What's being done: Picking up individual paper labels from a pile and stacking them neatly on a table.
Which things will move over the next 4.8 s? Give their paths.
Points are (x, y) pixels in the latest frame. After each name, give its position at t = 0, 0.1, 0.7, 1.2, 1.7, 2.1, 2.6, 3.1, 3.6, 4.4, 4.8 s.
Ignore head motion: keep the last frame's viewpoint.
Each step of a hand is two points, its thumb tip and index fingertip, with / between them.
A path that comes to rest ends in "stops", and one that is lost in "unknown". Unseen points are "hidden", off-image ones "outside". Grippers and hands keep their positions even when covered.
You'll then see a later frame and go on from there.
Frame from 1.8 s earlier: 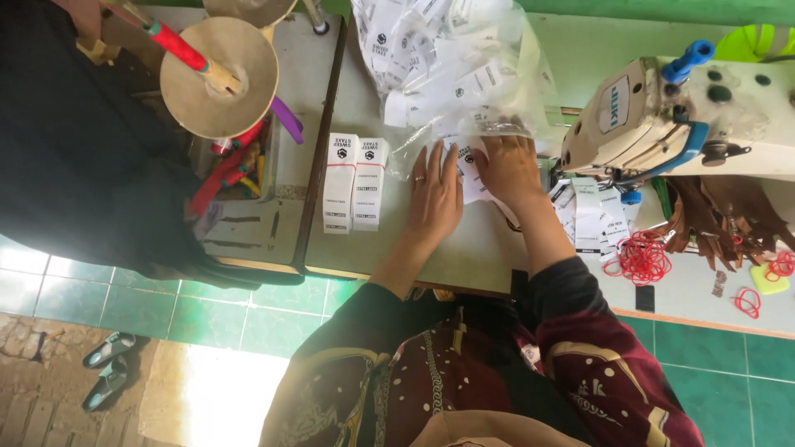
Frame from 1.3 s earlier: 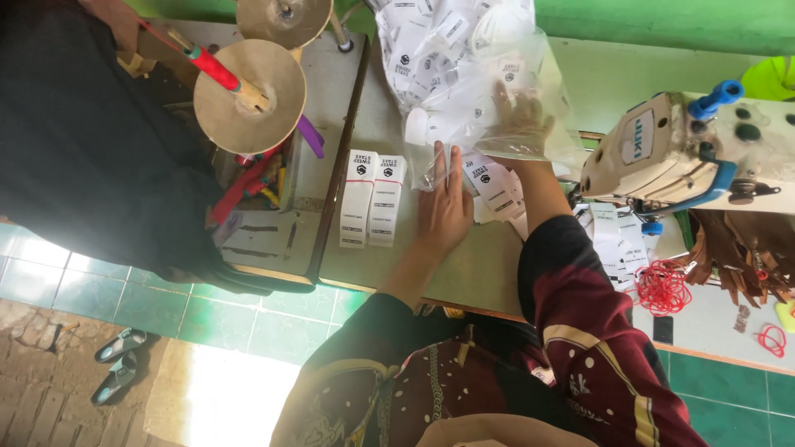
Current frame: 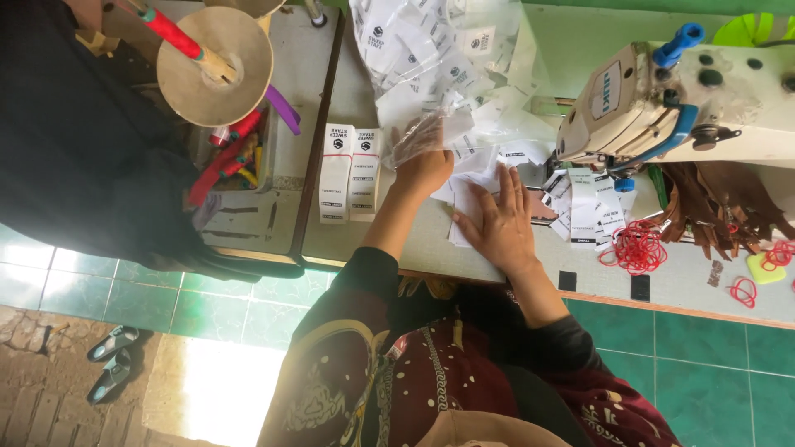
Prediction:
clear plastic bag of labels: (445, 72) (444, 77) (447, 80) (443, 89) stops
stack of white printed labels: hidden hidden hidden (466, 182) (458, 197) (453, 192) (467, 200) (472, 204) (472, 205) (465, 216) (470, 215)
left hand: (447, 147)/(444, 115) (444, 145)/(446, 118) (455, 156)/(459, 148) (451, 169)/(459, 171) (450, 186)/(463, 179) (446, 187)/(459, 182) (449, 186)/(461, 184) (448, 186)/(455, 190) (446, 189)/(451, 191) (445, 183)/(452, 190) (451, 181)/(448, 190)
right hand: (455, 212)/(473, 185) (455, 213)/(474, 187) (468, 205)/(489, 191) (492, 196)/(507, 175) (469, 203)/(474, 200) (500, 192)/(505, 189) (474, 191)/(475, 195) (475, 189)/(477, 197) (467, 204)/(472, 205) stops

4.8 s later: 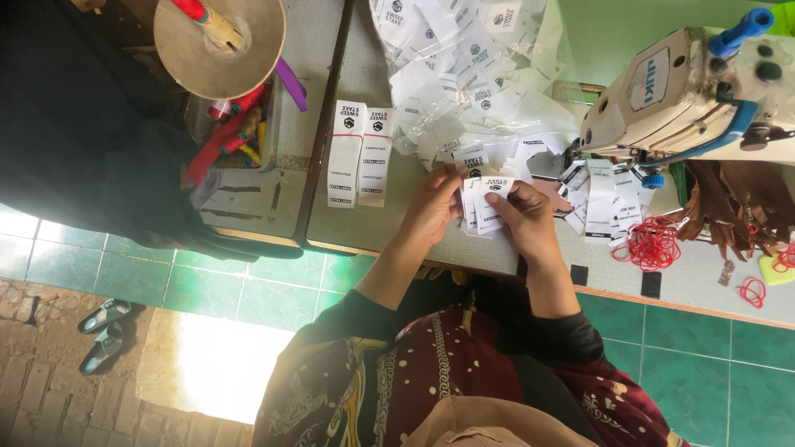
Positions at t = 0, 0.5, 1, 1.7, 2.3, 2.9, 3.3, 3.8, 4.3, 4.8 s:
stack of white printed labels: (487, 204) (506, 188) (491, 193) (438, 199) (442, 206) (433, 206) (438, 211) (423, 218) (430, 224) (445, 214)
white printed label: hidden hidden hidden hidden (509, 185) (499, 189) (470, 179) (467, 181) (473, 171) (473, 210)
left hand: (468, 167)/(464, 176) (459, 168)/(459, 175) (466, 177)/(469, 178) (427, 167)/(434, 151) (415, 162)/(431, 161) (424, 171)/(424, 159) (428, 172)/(435, 170) (412, 180)/(408, 177) (435, 185)/(431, 180) (465, 174)/(457, 179)
right hand: (484, 194)/(487, 196) (513, 184)/(511, 177) (489, 181)/(486, 183) (453, 207)/(462, 174) (451, 230)/(461, 195) (484, 189)/(490, 179) (490, 189)/(487, 184) (455, 191)/(448, 184) (480, 186)/(486, 165) (489, 236)/(486, 207)

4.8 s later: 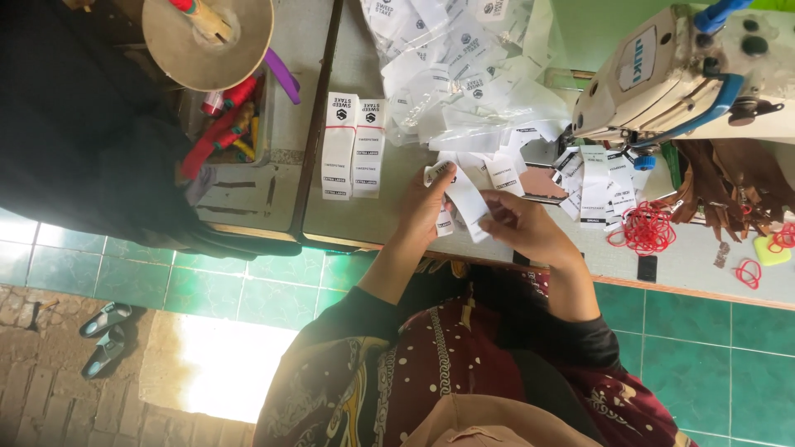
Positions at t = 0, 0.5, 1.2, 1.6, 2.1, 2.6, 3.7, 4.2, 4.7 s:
white printed label: (467, 201) (470, 180) (480, 172) (479, 172) (487, 173) (482, 199) (432, 197) (432, 200) (432, 203)
white printed label: hidden hidden hidden hidden hidden hidden hidden (491, 165) (478, 141)
left hand: (458, 165)/(451, 171) (432, 157)/(445, 154) (467, 188)/(458, 168) (467, 188)/(461, 169) (472, 192)/(465, 172) (465, 182)/(457, 166) (409, 158)/(413, 147) (411, 157)/(408, 147) (414, 156)/(416, 144)
right hand: (483, 226)/(481, 198) (475, 177)/(476, 166) (486, 157)/(489, 159) (494, 155)/(494, 160) (503, 149)/(497, 155) (472, 175)/(476, 169) (427, 201)/(444, 177) (487, 161)/(486, 152) (482, 154)/(474, 145)

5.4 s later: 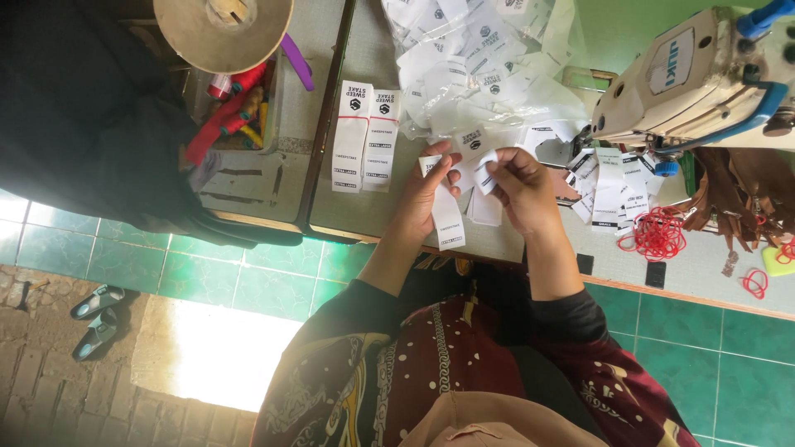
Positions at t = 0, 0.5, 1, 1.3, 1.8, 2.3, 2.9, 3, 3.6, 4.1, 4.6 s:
stack of white printed labels: (445, 206) (444, 209) (434, 202) (433, 200) (435, 193) (432, 192) (436, 203) stops
white printed label: (479, 159) (458, 173) (434, 202) (433, 200) hidden hidden hidden hidden hidden hidden hidden
white printed label: hidden hidden (455, 155) (456, 157) (432, 185) (430, 188) (436, 203) (436, 204) (437, 203) (436, 203) hidden
white printed label: hidden hidden hidden hidden hidden hidden hidden hidden (492, 157) (493, 155) (475, 165)
left hand: (451, 157)/(446, 144) (428, 152)/(431, 135) (417, 154)/(416, 140) (408, 152)/(414, 146) (407, 147)/(419, 146) (410, 147)/(416, 142) (427, 154)/(430, 144) stops
right hand: (490, 165)/(489, 161) (464, 182)/(468, 169) (461, 174)/(463, 171) (462, 175)/(476, 166) (437, 188)/(437, 187) (433, 225)/(432, 193) (473, 145)/(468, 123) (472, 152)/(468, 118) (487, 197)/(481, 167) (485, 186)/(489, 172) (465, 175)/(462, 176)

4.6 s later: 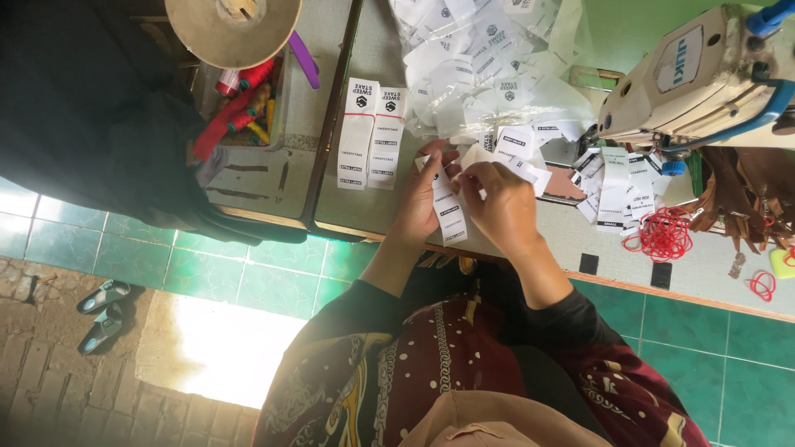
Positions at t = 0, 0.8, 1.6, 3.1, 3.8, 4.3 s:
white printed label: (482, 165) (469, 174) (439, 195) hidden hidden hidden
white printed label: hidden hidden (520, 181) (521, 185) (485, 167) (484, 170)
left hand: (438, 151)/(441, 143) (457, 166)/(445, 154) (416, 151)/(424, 140) (463, 157)/(450, 143) (475, 172)/(461, 151) (476, 173)/(460, 144)
right hand: (471, 176)/(468, 176) (466, 171)/(470, 165) (452, 189)/(462, 187) (510, 183)/(510, 182) (486, 183)/(502, 165) (495, 181)/(499, 172)

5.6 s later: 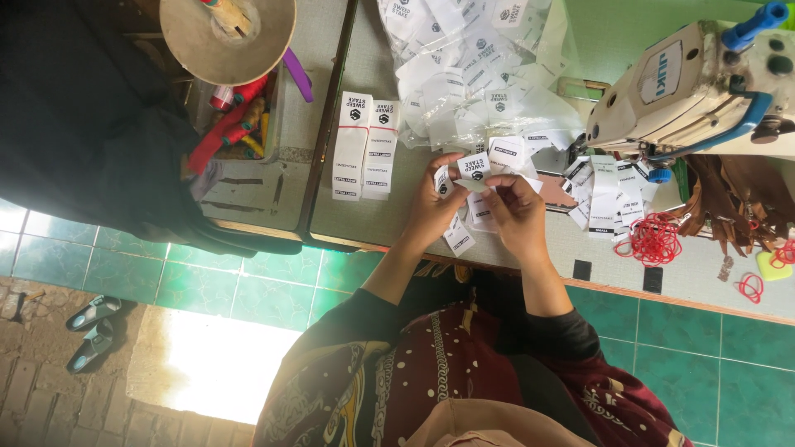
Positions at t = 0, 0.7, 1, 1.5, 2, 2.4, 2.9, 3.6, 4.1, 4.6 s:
stack of white printed labels: (452, 216) (436, 202) (435, 199) (436, 202) (433, 204) (434, 205) (437, 209) (444, 215) stops
white printed label: (476, 173) (433, 186) (433, 195) (436, 201) (433, 204) (434, 205) hidden hidden hidden hidden
white printed label: hidden hidden (504, 193) (488, 201) (491, 187) (493, 189) (476, 171) (476, 180) stops
left hand: (470, 187)/(458, 156) (415, 155)/(427, 140) (407, 153)/(420, 147) (419, 156)/(422, 147) (420, 155)/(428, 149) (422, 157)/(430, 149) (447, 167)/(439, 153) (467, 185)/(455, 164) stops
right hand: (483, 193)/(486, 186) (435, 188)/(436, 185) (434, 232)/(439, 193) (469, 204)/(476, 185) (483, 195)/(501, 179) (483, 196)/(500, 189) (487, 182)/(494, 185) (498, 164)/(492, 172) (503, 159)/(489, 172) (488, 174)/(485, 166)

